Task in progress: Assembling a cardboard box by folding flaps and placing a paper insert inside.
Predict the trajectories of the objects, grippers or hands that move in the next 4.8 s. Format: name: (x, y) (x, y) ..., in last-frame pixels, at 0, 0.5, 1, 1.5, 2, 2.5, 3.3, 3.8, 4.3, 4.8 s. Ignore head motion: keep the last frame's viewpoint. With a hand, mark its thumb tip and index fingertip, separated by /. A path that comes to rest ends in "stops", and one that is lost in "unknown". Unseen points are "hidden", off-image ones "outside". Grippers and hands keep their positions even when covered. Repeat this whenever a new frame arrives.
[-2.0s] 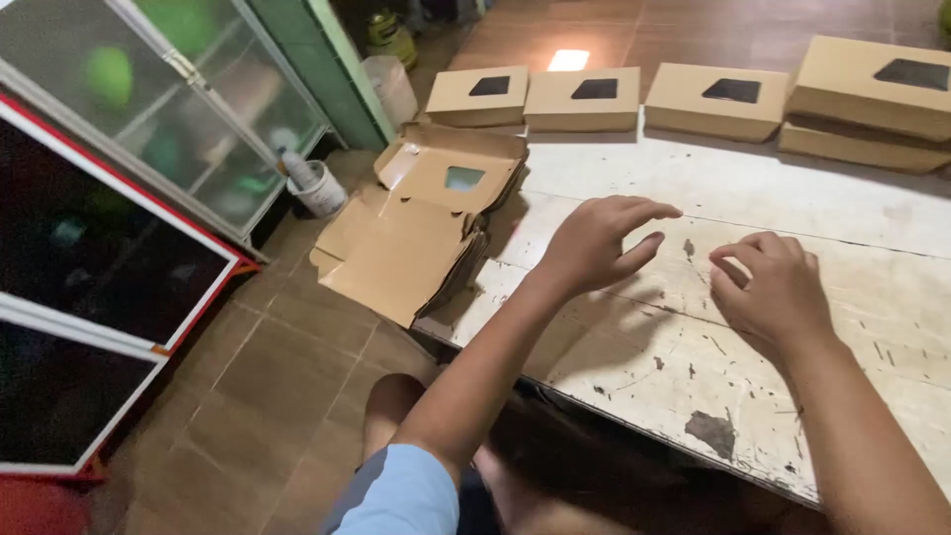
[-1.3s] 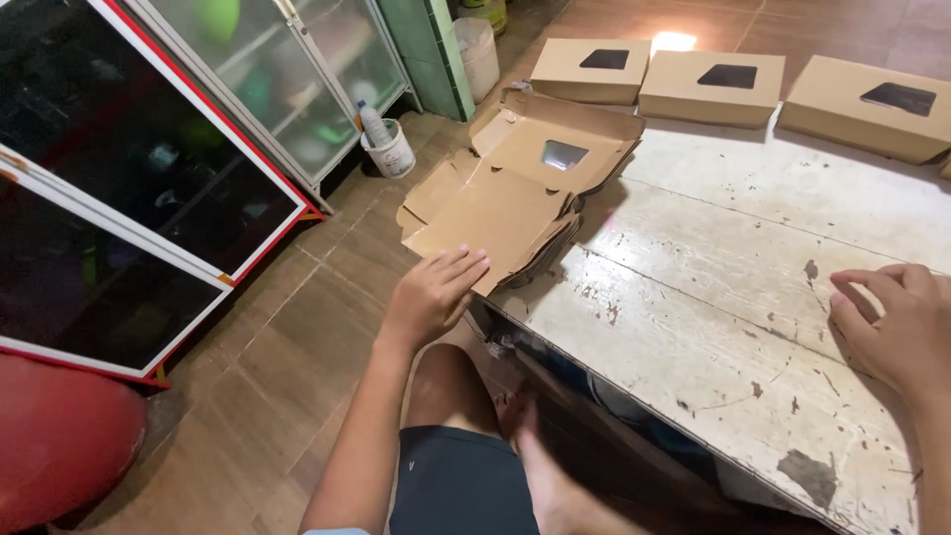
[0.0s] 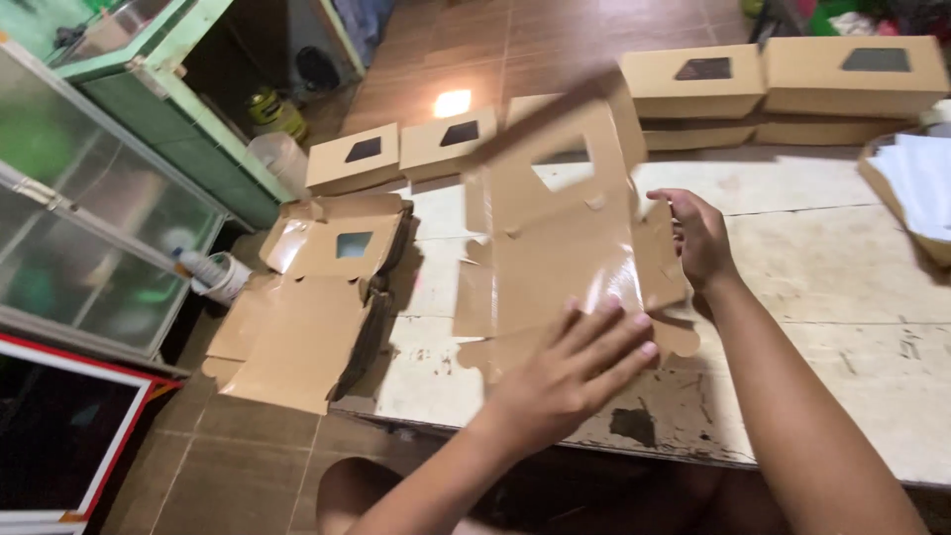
brown cardboard box blank with window: (565, 245) (580, 273) (561, 288) (540, 284) (562, 277) (561, 278) (561, 275) (561, 278) stops
left hand: (605, 367)/(655, 346) (632, 371)/(667, 324) (634, 318)/(617, 251) (598, 300)/(575, 249) (589, 276)/(577, 239) (595, 269)/(586, 224) (593, 271)/(586, 224) (590, 275)/(590, 230) (574, 275)/(570, 245) (566, 272)/(567, 238)
right hand: (675, 197)/(648, 199) (629, 234)/(632, 225) (691, 190)/(678, 195) (639, 229)/(635, 231) (644, 226)/(645, 223) (657, 205)/(658, 235) (640, 251)/(642, 237) (668, 226)/(667, 204) (651, 232)/(646, 216) (606, 264)/(624, 270)

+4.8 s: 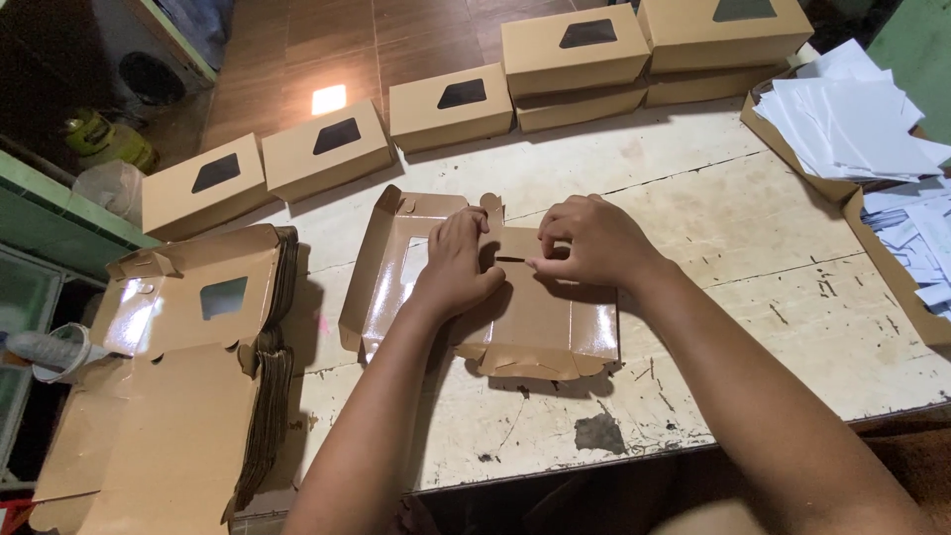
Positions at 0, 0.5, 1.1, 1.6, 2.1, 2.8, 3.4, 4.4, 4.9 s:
brown cardboard box blank with window: (487, 290) (492, 281) (504, 273) (515, 282) (514, 281) (515, 283) (523, 287) (534, 307) (534, 308)
left hand: (492, 275)/(486, 237) (505, 275)/(481, 222) (505, 260)/(468, 211) (516, 266)/(483, 216) (517, 265)/(484, 217) (518, 273)/(492, 219) (497, 275)/(470, 216) (515, 286)/(501, 229) (503, 271)/(503, 233)
right hand: (533, 261)/(553, 262) (565, 218)/(556, 207) (596, 219)/(586, 195) (598, 226)/(569, 193) (544, 260)/(536, 243) (563, 220)/(553, 202) (576, 248)/(575, 200) (546, 254)/(547, 237) (600, 222)/(582, 188)

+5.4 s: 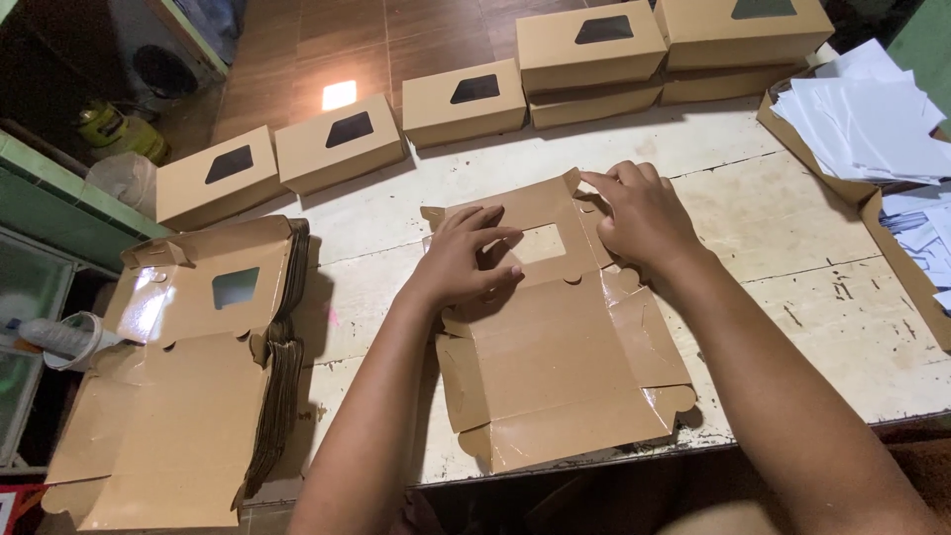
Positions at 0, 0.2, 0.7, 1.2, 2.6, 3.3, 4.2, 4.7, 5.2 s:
left hand: (521, 274)/(522, 236) (526, 278)/(527, 237) (528, 283)/(532, 245) (523, 272)/(533, 251) (498, 239)/(485, 205) (454, 225)/(455, 182) (459, 230)/(471, 233) (475, 235)/(480, 231) (460, 218)/(462, 198)
right hand: (614, 221)/(589, 181) (596, 216)/(575, 187) (568, 226)/(568, 205) (596, 199)/(602, 180) (547, 240)/(550, 210) (547, 242)/(546, 205) (547, 242)/(548, 229) (551, 246)/(548, 236) (533, 280)/(528, 239)

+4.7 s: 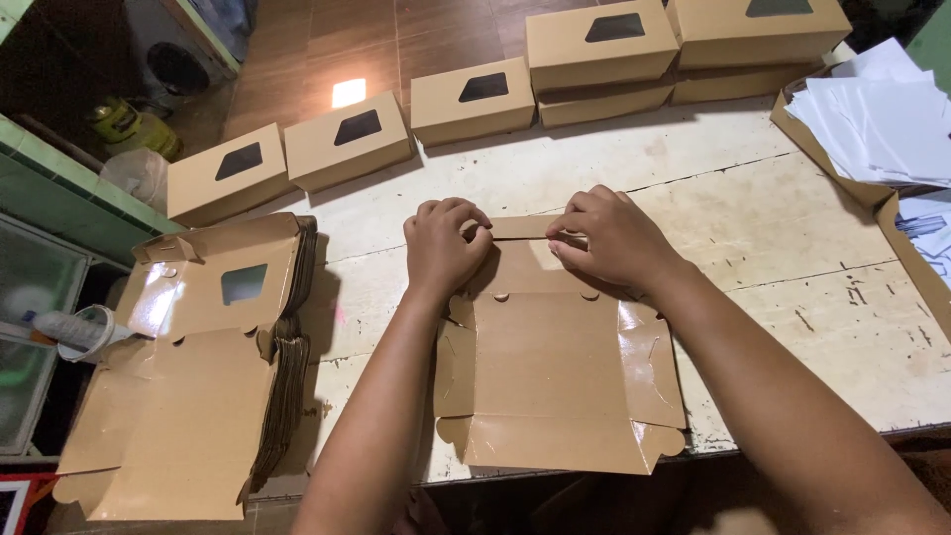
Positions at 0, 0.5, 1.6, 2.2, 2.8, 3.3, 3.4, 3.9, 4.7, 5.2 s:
brown cardboard box blank with window: (547, 324) (546, 324) (560, 307) (557, 304) (559, 296) (561, 297) (560, 296) (563, 291) (589, 266) (594, 254)
left hand: (481, 234)/(486, 230) (466, 217)/(468, 197) (521, 269)/(529, 236) (494, 250)/(490, 208) (491, 237)/(485, 196) (518, 278)/(526, 243) (520, 284)/(527, 242) (504, 255)/(518, 235) (498, 240)/(504, 209) (525, 272)/(540, 238)
right hand: (557, 246)/(554, 236) (538, 280)/(534, 238) (546, 264)/(553, 212) (553, 261)/(560, 207) (556, 253)/(568, 199) (555, 253)/(566, 200) (556, 253)/(566, 200) (563, 247)/(580, 196) (557, 274)/(565, 213) (561, 254)/(581, 198)

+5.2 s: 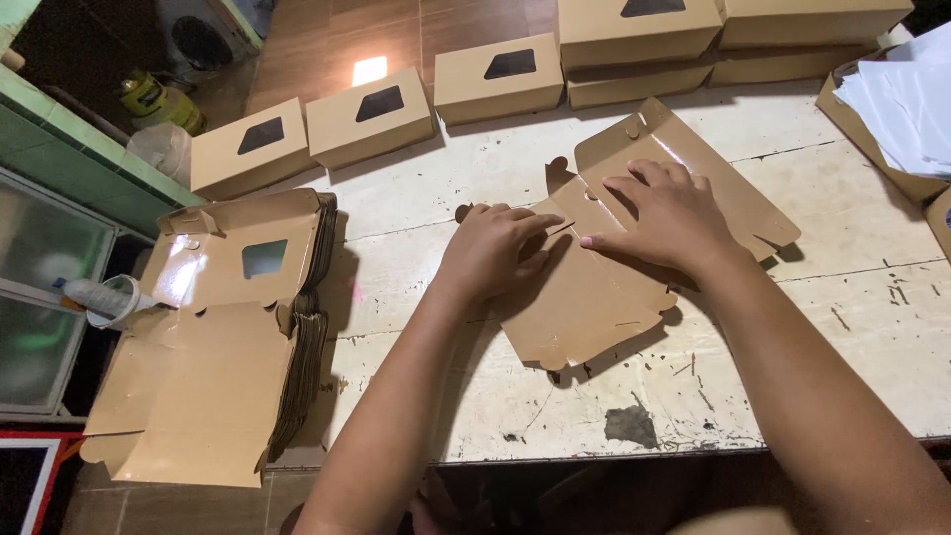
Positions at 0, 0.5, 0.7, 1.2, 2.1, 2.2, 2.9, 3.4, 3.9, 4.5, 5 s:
brown cardboard box blank with window: (617, 241) (623, 240) (622, 242) (631, 234) (636, 235) (635, 237) (619, 237) (618, 242) (615, 244) (611, 250) (611, 252)
left hand: (544, 257)/(561, 222) (506, 210)/(519, 157) (491, 212)/(485, 153) (499, 207)/(490, 149) (492, 201)/(493, 158) (487, 196)/(488, 157) (471, 196)/(449, 156) (540, 221)/(517, 163) (512, 232)/(547, 198) (519, 223)/(529, 209) (550, 268)/(547, 225)
right hand: (582, 240)/(606, 183) (585, 246)/(613, 188) (585, 267)/(581, 203) (590, 246)/(606, 189) (585, 296)/(598, 190) (583, 300)/(592, 193) (571, 309)/(568, 203) (562, 306)/(569, 206) (562, 316)/(562, 214) (582, 258)/(581, 207) (639, 206)/(683, 144)

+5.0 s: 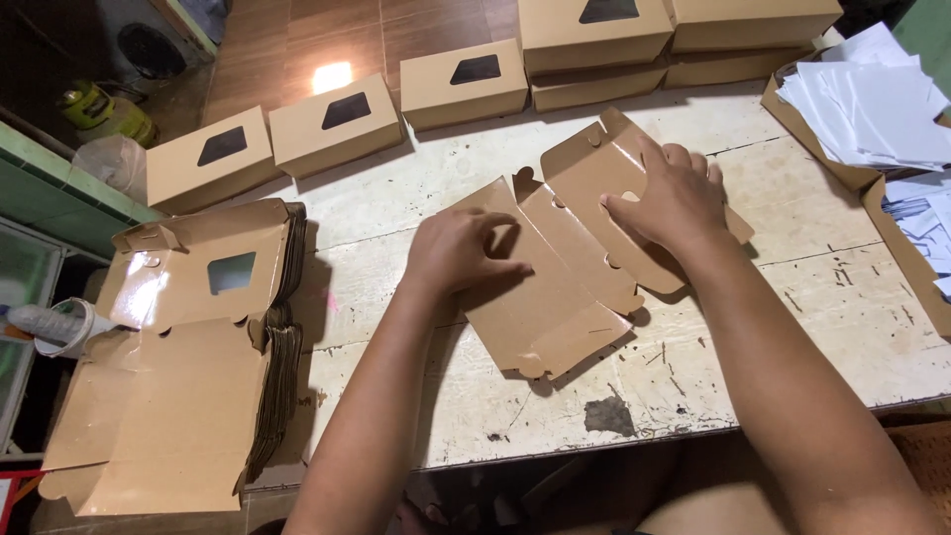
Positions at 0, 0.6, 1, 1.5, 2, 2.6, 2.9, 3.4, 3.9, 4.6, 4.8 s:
brown cardboard box blank with window: (580, 248) (567, 258) (576, 255) (564, 258) (545, 274) (555, 269) (561, 251) (568, 300) (553, 265) (531, 239) (531, 234)
left hand: (523, 266)/(517, 225) (548, 292)/(548, 226) (547, 293)/(552, 224) (553, 286)/(549, 222) (540, 254)/(529, 235) (538, 268)/(494, 249) (545, 257)/(490, 213) (531, 301)/(562, 269) (525, 278)/(481, 252) (521, 251)/(527, 224) (519, 252)/(526, 226)
right hand: (604, 203)/(641, 142) (606, 206)/(630, 156) (644, 159)/(661, 165) (774, 106)/(667, 113) (612, 203)/(553, 207) (648, 151)/(585, 152) (647, 128)/(639, 100) (599, 191)/(592, 160) (683, 121)/(673, 122) (597, 192)/(603, 172) (581, 207)/(600, 155)

